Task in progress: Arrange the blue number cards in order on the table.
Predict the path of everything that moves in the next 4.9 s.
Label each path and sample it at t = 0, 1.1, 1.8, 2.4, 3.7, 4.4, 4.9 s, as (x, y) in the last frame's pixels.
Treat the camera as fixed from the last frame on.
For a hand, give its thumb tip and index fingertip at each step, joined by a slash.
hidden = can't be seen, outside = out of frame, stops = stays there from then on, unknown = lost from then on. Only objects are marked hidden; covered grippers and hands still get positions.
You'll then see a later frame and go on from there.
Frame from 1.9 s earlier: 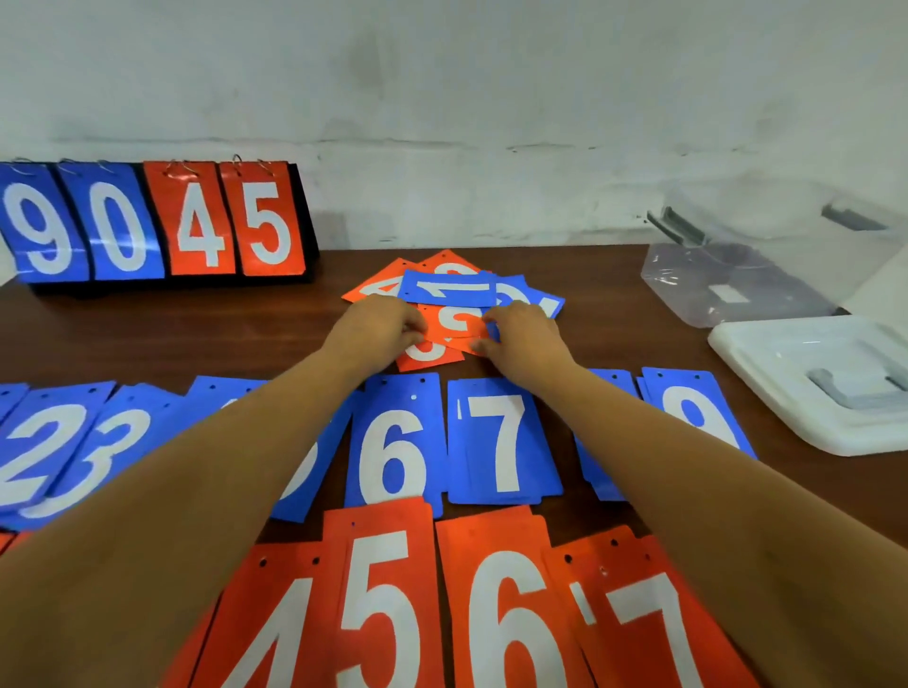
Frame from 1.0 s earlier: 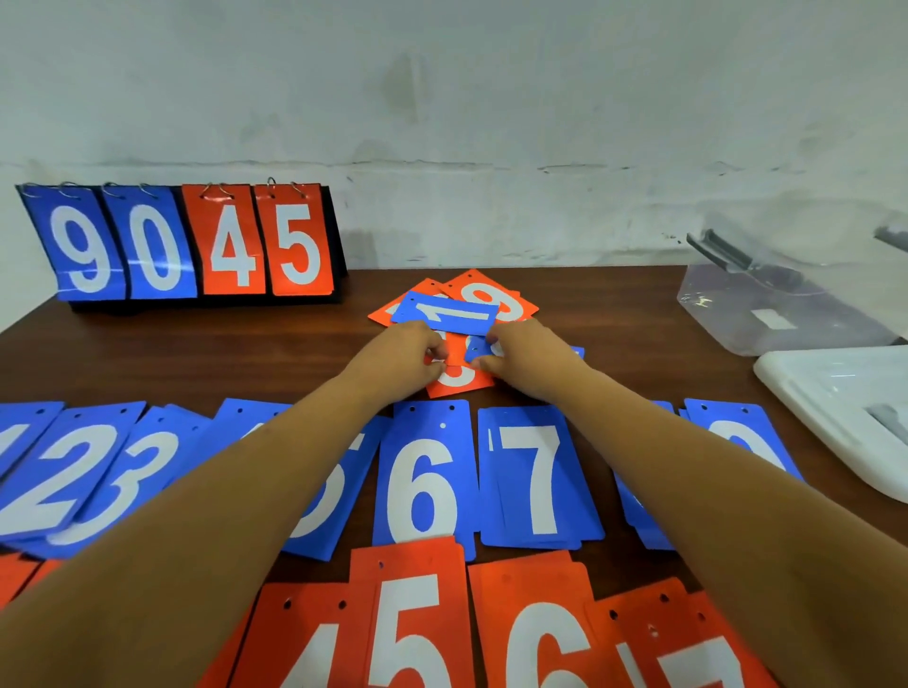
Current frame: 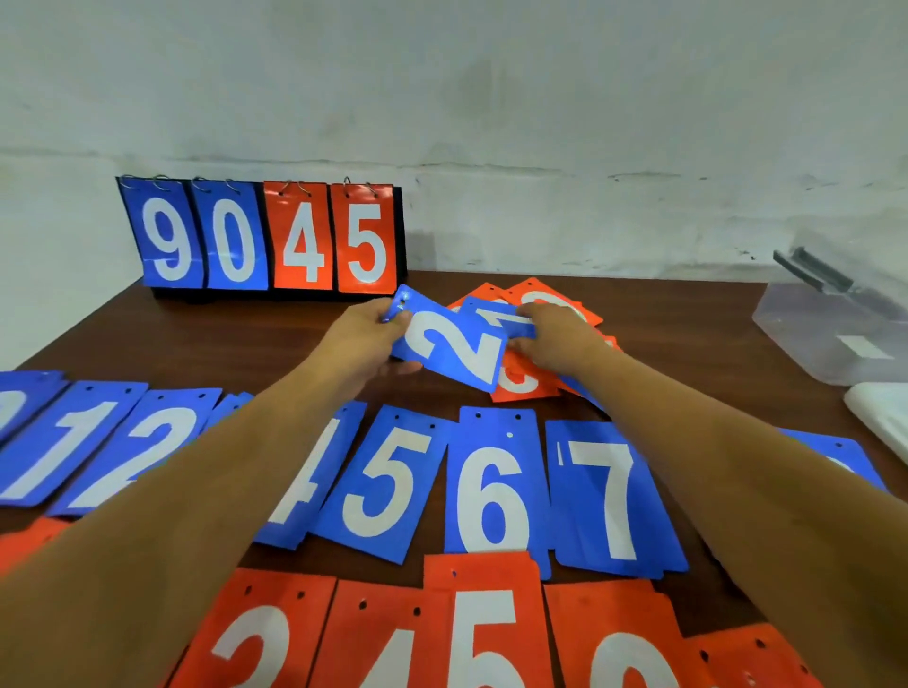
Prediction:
blue number 1 card: (499, 319) (418, 564) outside outside (46, 443) stops
blue number 2 card: (448, 340) (382, 408) (185, 660) (184, 500) (143, 450) stops
blue number 5 card: (576, 387) (576, 387) (576, 387) (576, 387) (576, 387) (576, 387) (560, 367)
stack of blue number 3 cards: (227, 411) (227, 411) hidden hidden (225, 454) (254, 452) (238, 454)
stack of blue number 4 cards: (309, 475) (309, 475) (309, 475) (309, 475) (309, 475) (310, 454) (322, 455)
left hand: (411, 312)/(421, 313) (418, 439)/(441, 415) (225, 548)/(206, 523) outside (129, 464)/(140, 421) (247, 481)/(267, 447) (434, 400)/(442, 376)
right hand: (513, 335)/(521, 307) (440, 550)/(440, 512) (274, 583)/(329, 608) (187, 471)/(237, 465) (187, 483)/(224, 447) (308, 471)/(327, 452) (544, 386)/(558, 362)

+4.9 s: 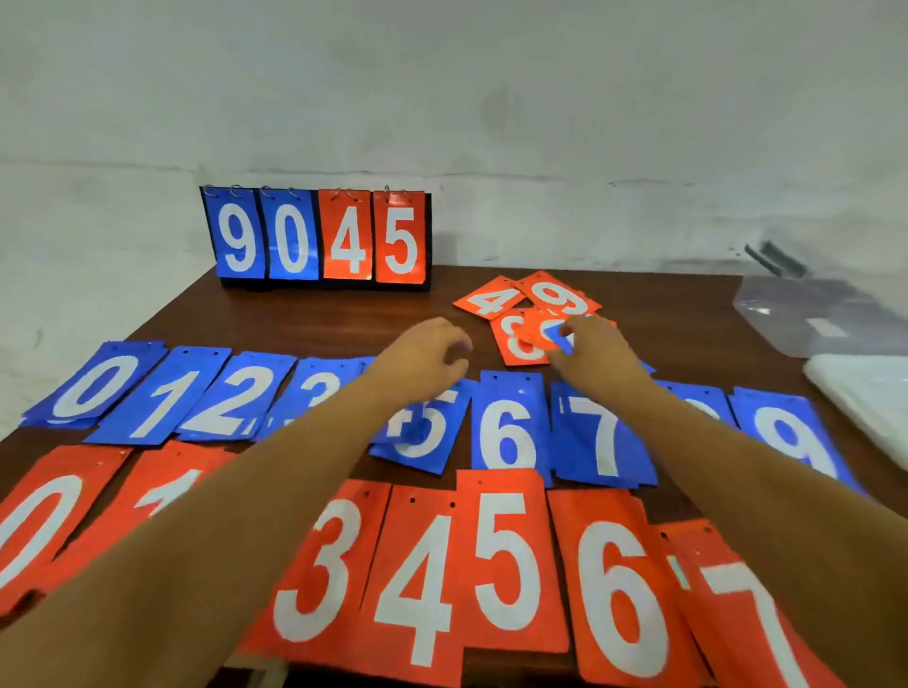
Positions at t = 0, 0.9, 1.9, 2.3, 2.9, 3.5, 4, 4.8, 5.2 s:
blue number 5 card: (567, 338) (513, 322) (503, 353) (474, 441) (332, 546) (358, 523) (360, 550) (562, 504) (647, 446)
red number 2 card: (541, 329) (565, 332) (496, 316) (464, 376) (396, 467) (218, 493) (270, 505) (242, 499) (242, 499)
left hand: (466, 360)/(472, 342) (493, 313)/(503, 315) (477, 326)/(492, 324) (413, 360)/(460, 382) (335, 468)/(346, 449) (169, 480)/(168, 446) (233, 482)/(223, 468) (515, 505)/(504, 486) (509, 448)/(504, 414)
right hand: (554, 350)/(565, 334) (576, 326)/(582, 315) (549, 360)/(545, 353) (498, 448)/(492, 429) (406, 481)/(401, 491) (374, 484)/(389, 504) (367, 508)/(376, 525) (589, 474)/(604, 480) (688, 432)/(700, 436)

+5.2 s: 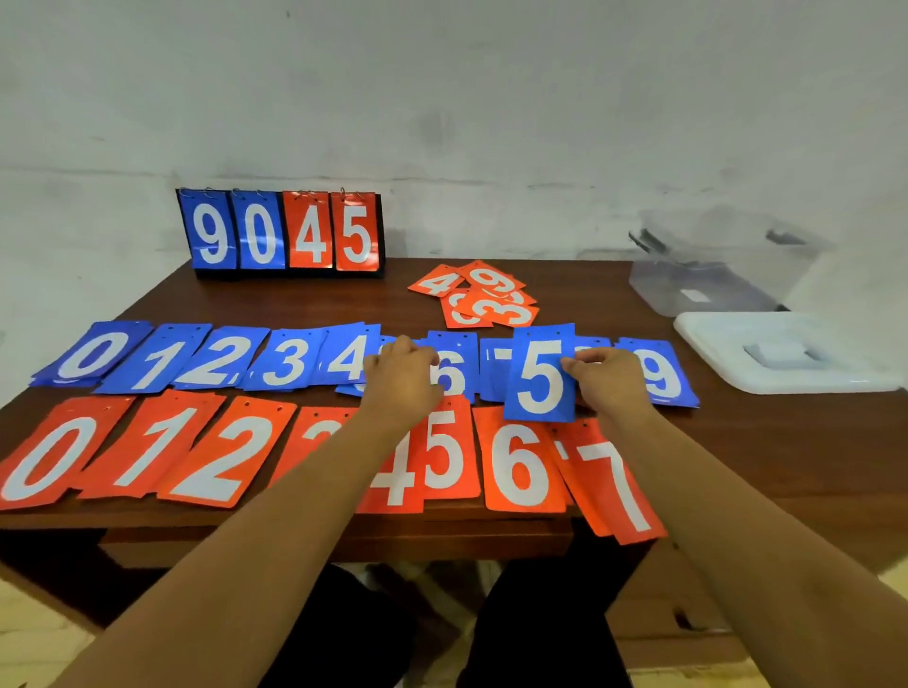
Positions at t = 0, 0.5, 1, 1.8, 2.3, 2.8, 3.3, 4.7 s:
blue number 5 card: (541, 373) (413, 348) (385, 362) (390, 365) (395, 368) stops
red number 3 card: (498, 311) (498, 311) (498, 311) (498, 311) (498, 311) (497, 304) (490, 284) (391, 325)
left hand: (438, 379)/(435, 357) (372, 380)/(364, 362) (331, 368)/(342, 354) (345, 369)/(355, 349) (356, 361)/(361, 349) (475, 312)/(440, 298) (471, 262)/(463, 292) (373, 309)/(368, 305)
right hand: (562, 355)/(571, 358) (429, 353)/(438, 354) (415, 351)/(411, 349) (406, 349)/(418, 327) (402, 354)/(402, 336) (511, 312)/(517, 298) (501, 288)/(512, 294) (450, 303)/(468, 303)

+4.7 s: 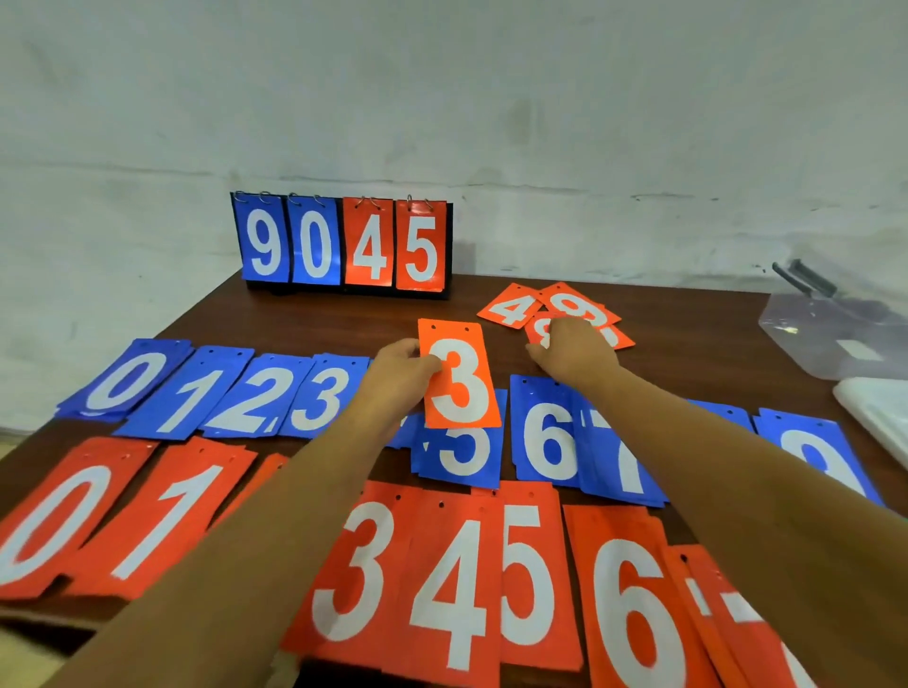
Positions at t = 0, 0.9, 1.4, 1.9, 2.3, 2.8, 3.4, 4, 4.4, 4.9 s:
red number 3 card: (458, 373) (466, 369) (406, 463) (283, 503) (371, 530) (350, 527) stops
red number 8 card: (545, 331) (508, 410) (472, 558) (478, 529) (479, 561) (537, 629) outside outside stops
stack of red number 7 cards: (738, 620) (738, 620) (738, 620) (738, 620) (738, 620) (738, 620) (770, 637) (743, 614) (733, 606) (733, 606)
left hand: (438, 355)/(430, 346) (457, 376)/(468, 376) (425, 512)/(426, 482) (250, 493)/(258, 481) (349, 520)/(332, 488) (508, 535)/(503, 512) outside/(812, 636) outside/(815, 635) (651, 455)/(644, 432) (518, 328)/(495, 301)
right hand: (531, 344)/(552, 344) (513, 459)/(508, 435) (483, 496)/(496, 481) (509, 461)/(501, 474) (515, 482)/(508, 490) (573, 517)/(571, 516) outside outside (774, 456)/(775, 443) (605, 352)/(613, 346)

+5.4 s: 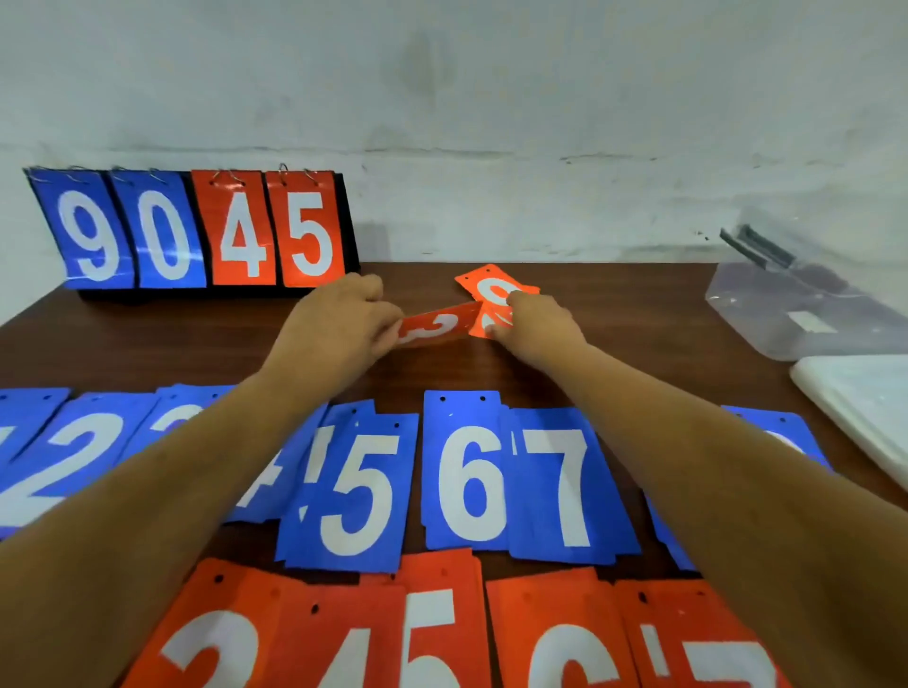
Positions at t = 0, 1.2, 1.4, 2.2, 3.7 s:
red number 4 card: (431, 326) (320, 429) (324, 504) (391, 570) outside
red number 9 card: (495, 288) (425, 467) (456, 512) (574, 482) (485, 637)
left hand: (400, 321)/(395, 322) (341, 449)/(330, 417) (369, 506)/(356, 460) (325, 570)/(321, 550) outside/(314, 669)
right hand: (492, 323)/(511, 306) (434, 600)/(452, 530) (491, 518)/(542, 434) (627, 498)/(635, 505) (515, 651)/(517, 629)

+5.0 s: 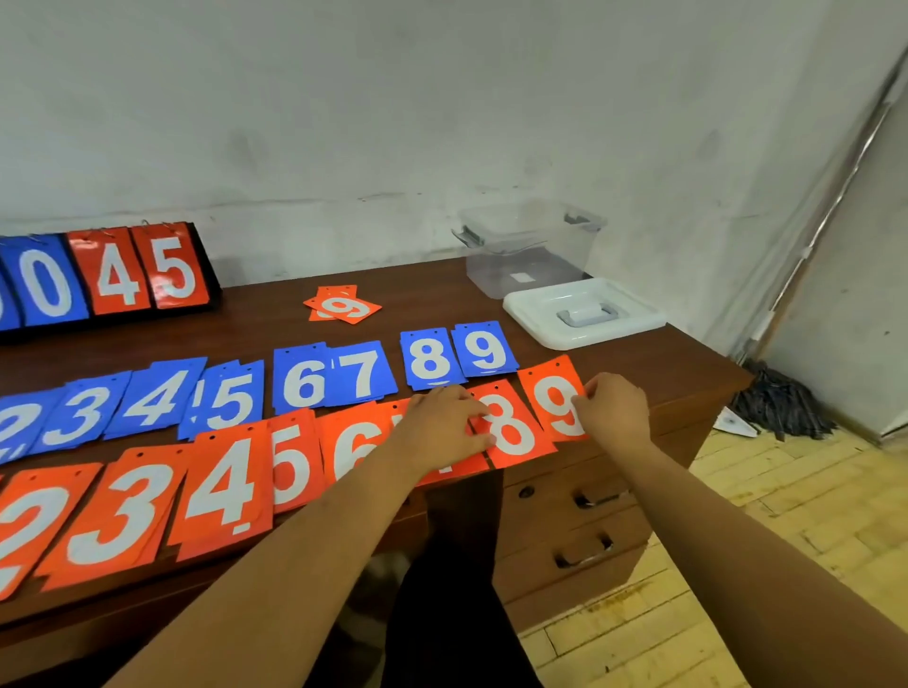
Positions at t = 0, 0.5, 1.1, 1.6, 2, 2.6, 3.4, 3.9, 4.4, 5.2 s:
red number 9 card: (345, 308) (345, 308) (325, 292) (322, 299) (308, 274) (248, 306) (218, 308) (224, 344) (327, 479) (398, 393)
red number 8 card: (335, 294) (335, 294) (335, 294) (335, 294) (335, 294) (315, 297) (318, 275) (300, 359) (351, 407) (499, 417)
left hand: (497, 435)/(490, 404) (443, 388)/(444, 368) (293, 334)/(290, 320) (306, 320)/(302, 324) (306, 289)/(306, 313) (246, 307)/(239, 307) (218, 310)/(211, 308) (242, 344)/(249, 339) (331, 391)/(337, 380) (387, 375)/(387, 383)
right hand: (574, 394)/(587, 392) (520, 348)/(531, 345) (342, 311)/(359, 302) (335, 327)/(356, 315) (325, 317)/(340, 289) (307, 318)/(321, 301) (324, 267)/(328, 263) (309, 345)/(312, 355) (374, 391)/(370, 391) (514, 404)/(525, 403)

